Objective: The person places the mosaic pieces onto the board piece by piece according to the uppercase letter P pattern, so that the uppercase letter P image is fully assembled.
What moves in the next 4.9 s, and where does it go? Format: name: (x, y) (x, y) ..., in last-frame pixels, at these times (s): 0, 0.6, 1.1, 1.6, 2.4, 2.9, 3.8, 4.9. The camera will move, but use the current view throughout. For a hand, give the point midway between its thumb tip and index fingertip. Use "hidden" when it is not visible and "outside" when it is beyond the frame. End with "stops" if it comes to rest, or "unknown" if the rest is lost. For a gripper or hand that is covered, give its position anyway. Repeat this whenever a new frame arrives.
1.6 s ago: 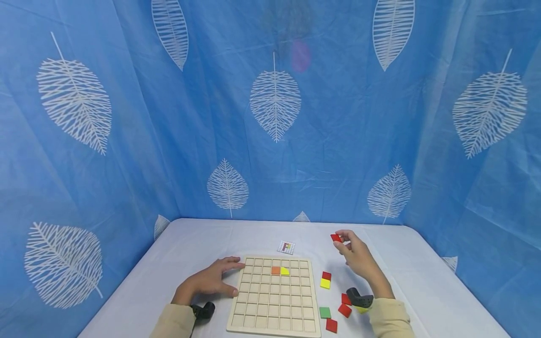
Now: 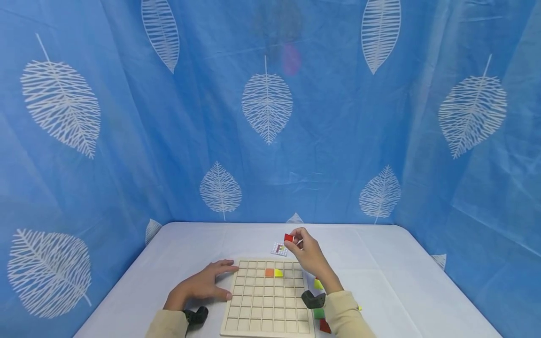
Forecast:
red square mosaic tile: (288, 238) (271, 247) (264, 252) (260, 260) (261, 267) stops
right hand: (289, 241) (271, 250) (264, 256) (260, 265) (261, 270) stops

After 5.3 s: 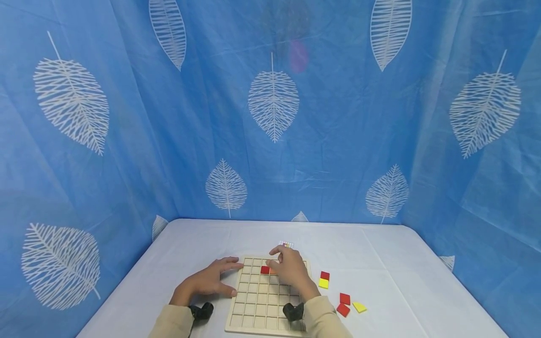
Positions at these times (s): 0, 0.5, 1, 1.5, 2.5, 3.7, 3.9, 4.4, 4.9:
right hand: (269, 259) (281, 246) (303, 236) (321, 243) (326, 268) (327, 278) stops

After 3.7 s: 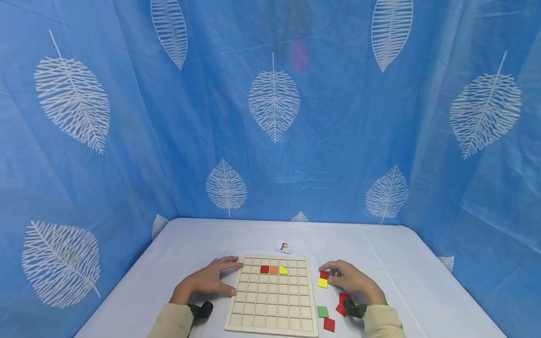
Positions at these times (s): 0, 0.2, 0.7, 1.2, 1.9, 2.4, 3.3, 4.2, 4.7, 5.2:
red square mosaic tile: (324, 275) (324, 275) (324, 275) (325, 275) (326, 273) (325, 270) (318, 254) (299, 248) (284, 249) (271, 256)
right hand: (327, 278) (326, 279) (327, 279) (327, 278) (326, 276) (326, 274) (319, 256) (300, 251) (285, 252) (271, 259)

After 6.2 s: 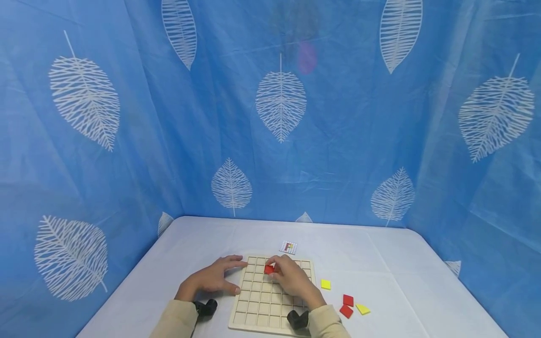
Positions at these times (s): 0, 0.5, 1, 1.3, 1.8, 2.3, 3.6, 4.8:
right hand: (269, 272) (267, 276) (266, 279) (266, 279) (266, 280) (266, 280) (270, 268) (325, 245)

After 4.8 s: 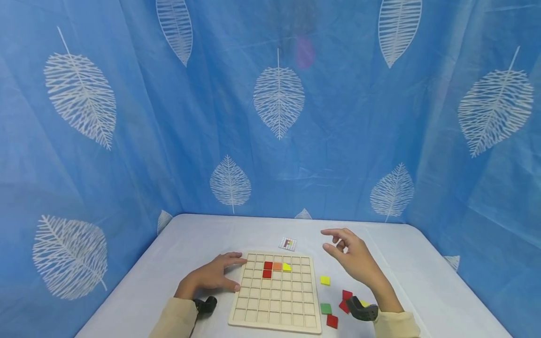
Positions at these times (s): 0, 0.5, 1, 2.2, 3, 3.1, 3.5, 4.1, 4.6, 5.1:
right hand: (323, 241) (341, 247) (347, 261) (350, 297) (350, 301) (350, 301) (350, 300) (350, 300) (349, 297) (344, 293)

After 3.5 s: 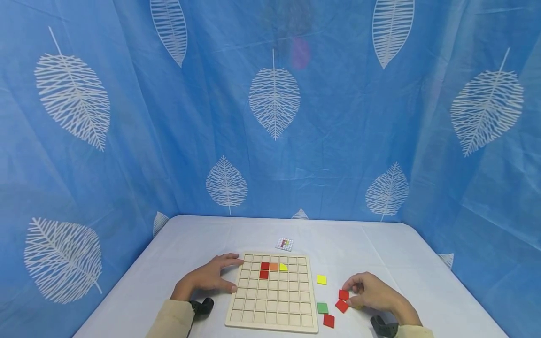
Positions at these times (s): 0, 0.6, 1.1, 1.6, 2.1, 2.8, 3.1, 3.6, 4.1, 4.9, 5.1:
red square mosaic tile: (343, 295) (344, 295) (342, 292) (339, 289) (331, 285) (311, 275) (300, 268) (282, 266) (270, 267) (266, 269) (265, 270)
right hand: (347, 300) (347, 300) (346, 297) (341, 293) (333, 288) (314, 280) (303, 272) (285, 271) (272, 271) (267, 272) (267, 273)

